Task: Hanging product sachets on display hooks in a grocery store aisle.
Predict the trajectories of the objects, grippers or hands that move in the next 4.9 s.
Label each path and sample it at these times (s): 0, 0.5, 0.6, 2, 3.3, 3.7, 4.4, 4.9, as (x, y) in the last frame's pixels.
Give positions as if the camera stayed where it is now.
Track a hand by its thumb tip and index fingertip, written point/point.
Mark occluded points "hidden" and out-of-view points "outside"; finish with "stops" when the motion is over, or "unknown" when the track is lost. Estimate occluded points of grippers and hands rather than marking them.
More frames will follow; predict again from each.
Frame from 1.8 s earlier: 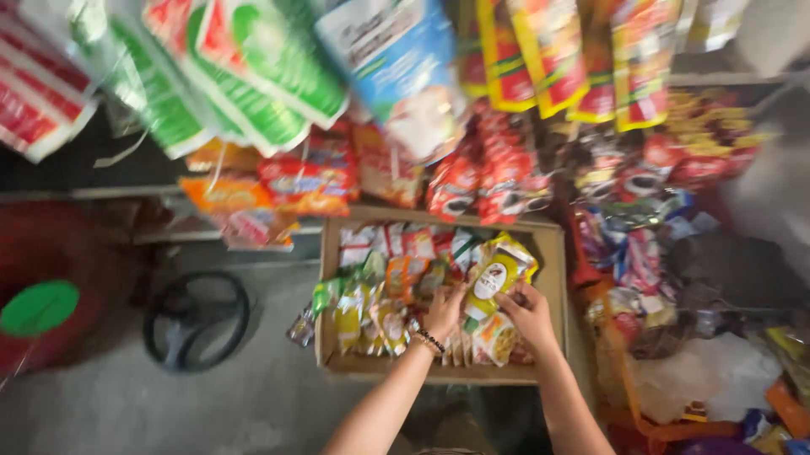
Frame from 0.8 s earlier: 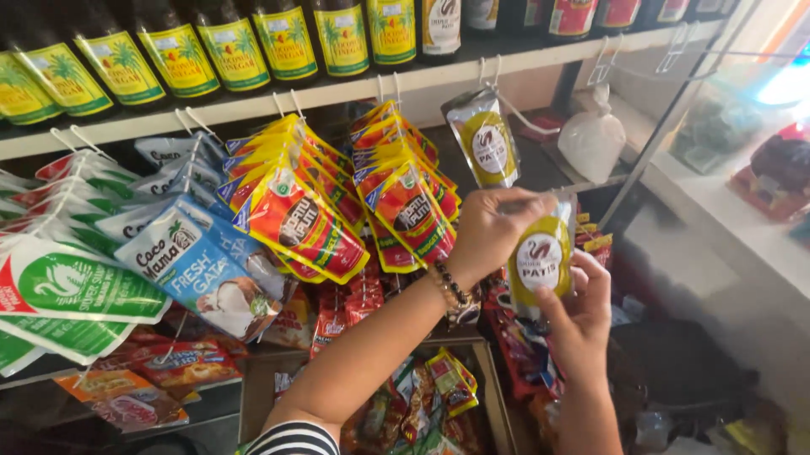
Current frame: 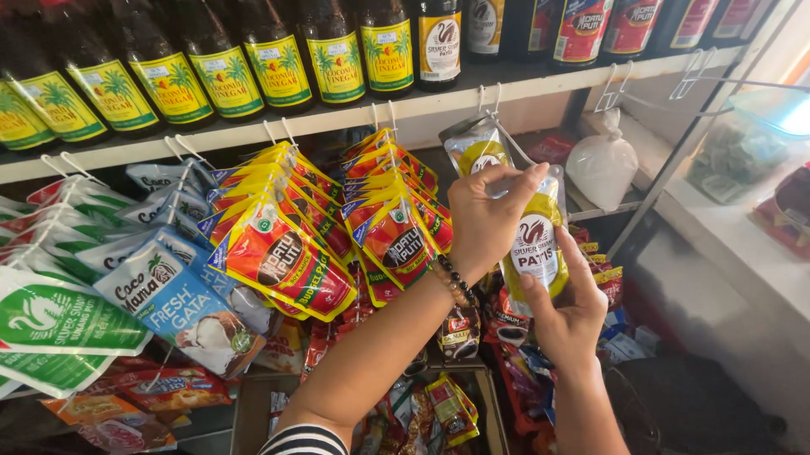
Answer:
yellow patis pouch: (534, 244) (499, 209) (493, 198) (506, 188) stops
left hand: (537, 171)/(536, 175) (543, 238)/(519, 181) (541, 237)/(515, 179) (482, 424)/(446, 346) outside outside outside outside
right hand: (526, 277)/(559, 231) (509, 241)/(531, 200) (504, 229)/(524, 187) (457, 342)/(459, 332) outside outside outside outside

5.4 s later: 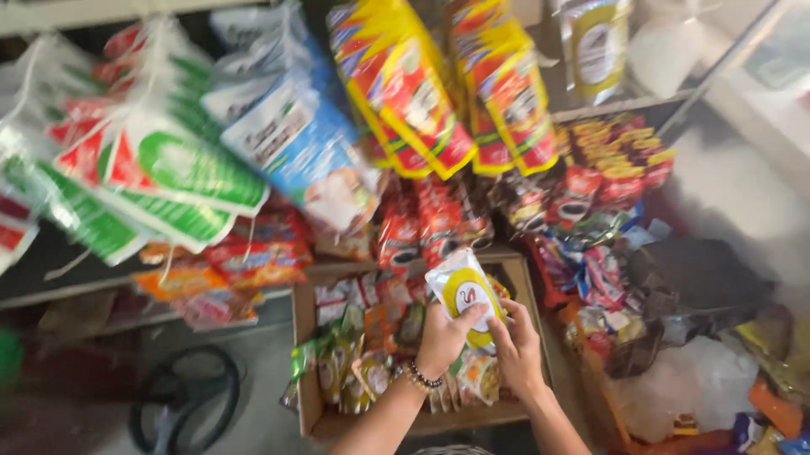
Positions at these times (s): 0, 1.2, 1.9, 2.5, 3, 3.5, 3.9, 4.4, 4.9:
yellow patis pouch: (468, 297) (688, 108) (664, 112) (609, 67) (606, 59) stops
left hand: (480, 305)/(481, 299) (732, 22)/(730, 21) (720, 21)/(698, 30) (673, 99)/(650, 33) (644, 175)/(609, 133) (521, 275)/(495, 240) (427, 338)/(403, 316) (386, 378)/(379, 368) (383, 399)/(378, 392)
right hand: (491, 321)/(496, 305) (730, 125)/(743, 102) (711, 121)/(719, 100) (647, 89)/(660, 67) (616, 147)/(637, 129) (503, 246)/(510, 233) (416, 322)/(414, 307) (397, 370)/(393, 357) (401, 377)/(410, 381)

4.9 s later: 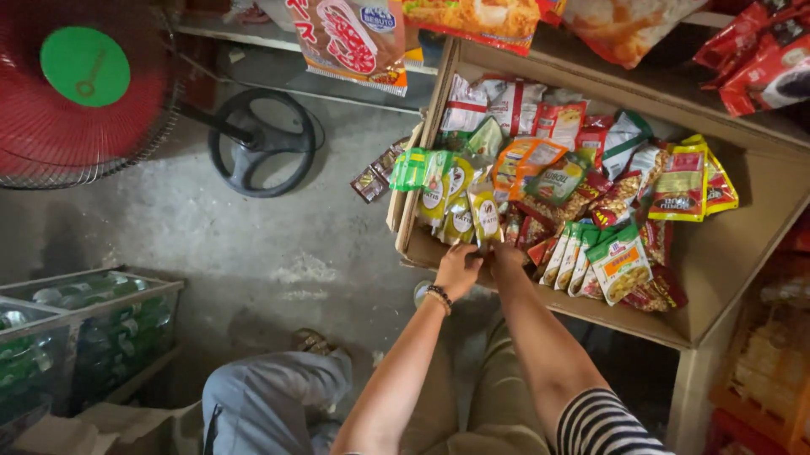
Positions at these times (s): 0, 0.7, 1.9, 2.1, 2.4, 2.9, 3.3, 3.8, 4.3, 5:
yellow patis pouch: (486, 214) (454, 246) outside hidden hidden hidden hidden hidden outside outside
left hand: (481, 257)/(476, 246) (461, 234)/(458, 229) outside unknown
right hand: (490, 236)/(495, 242) (473, 267)/(471, 263) outside outside unknown

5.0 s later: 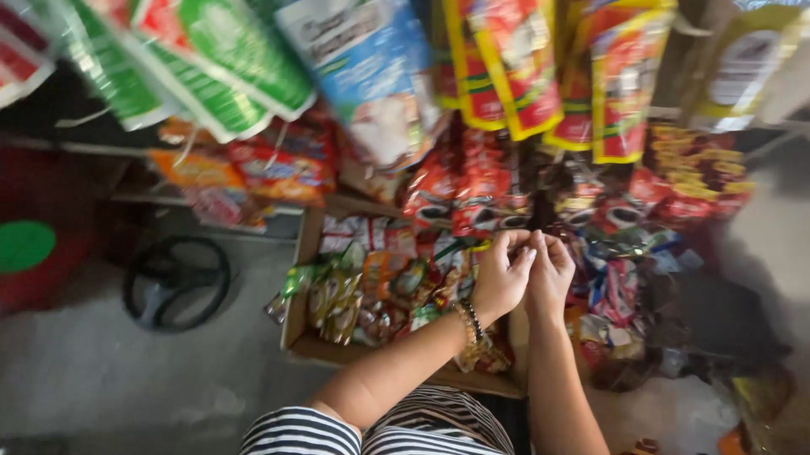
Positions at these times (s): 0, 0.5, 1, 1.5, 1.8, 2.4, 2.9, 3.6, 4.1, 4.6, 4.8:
yellow patis pouch: hidden hidden (366, 301) (366, 301) (366, 305) (368, 344) (421, 344) (619, 300) (737, 224) (774, 171) (771, 169)
left hand: (530, 248)/(526, 236) (399, 291)/(397, 279) (359, 331)/(360, 318) (351, 326)/(355, 310) (349, 321)/(349, 313) (366, 342)/(375, 338) (425, 347)/(429, 337) (674, 271)/(679, 265) outside outside outside
right hand: (539, 234)/(529, 240) (407, 274)/(405, 281) (372, 320)/(377, 318) (363, 312)/(366, 312) (376, 314)/(373, 323) (376, 364)/(382, 349) (431, 385)/(432, 363) (651, 379)/(647, 345) (743, 276)/(769, 255) (778, 223)/(806, 201) (776, 219)/(798, 197)

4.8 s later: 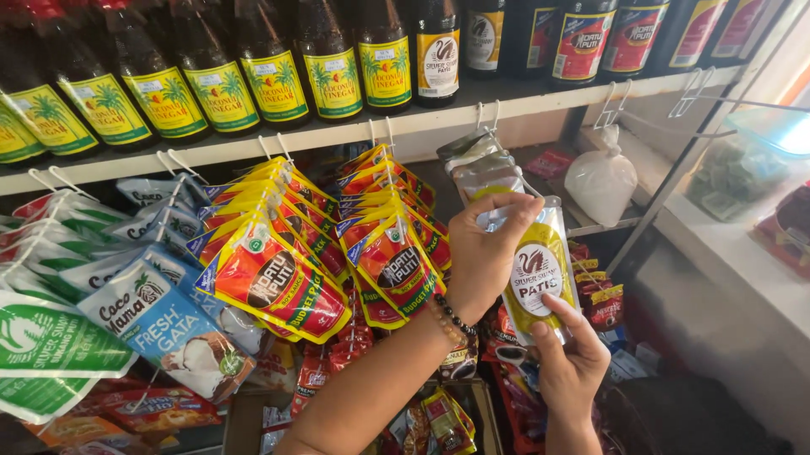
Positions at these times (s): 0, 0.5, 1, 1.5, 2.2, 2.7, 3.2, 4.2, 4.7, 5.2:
yellow patis pouch: (535, 272) (528, 271) (499, 233) stops
left hand: (534, 206)/(538, 205) (528, 201)/(520, 207) (545, 297)/(528, 237) (539, 305)/(508, 241) (475, 418)/(447, 354) outside outside outside outside outside
right hand: (539, 324)/(549, 298) (535, 318)/(540, 294) (510, 292)/(517, 269) (502, 290)/(510, 269) (460, 380)/(466, 362) outside outside outside outside outside

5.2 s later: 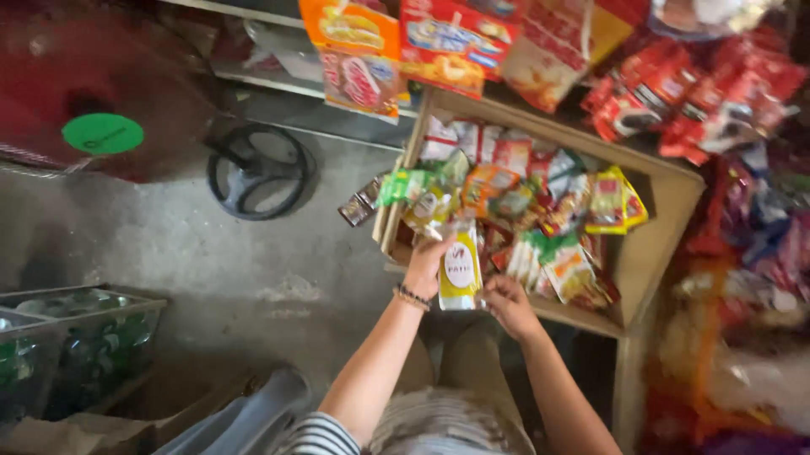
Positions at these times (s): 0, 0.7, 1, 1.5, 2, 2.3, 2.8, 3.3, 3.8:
yellow patis pouch: (459, 265) (670, 285) outside outside outside outside outside outside outside
left hand: (452, 237)/(458, 231) (701, 261)/(708, 259) outside outside outside outside outside outside outside
right hand: (480, 290)/(484, 293) (627, 317)/(634, 288) outside outside outside outside outside outside outside

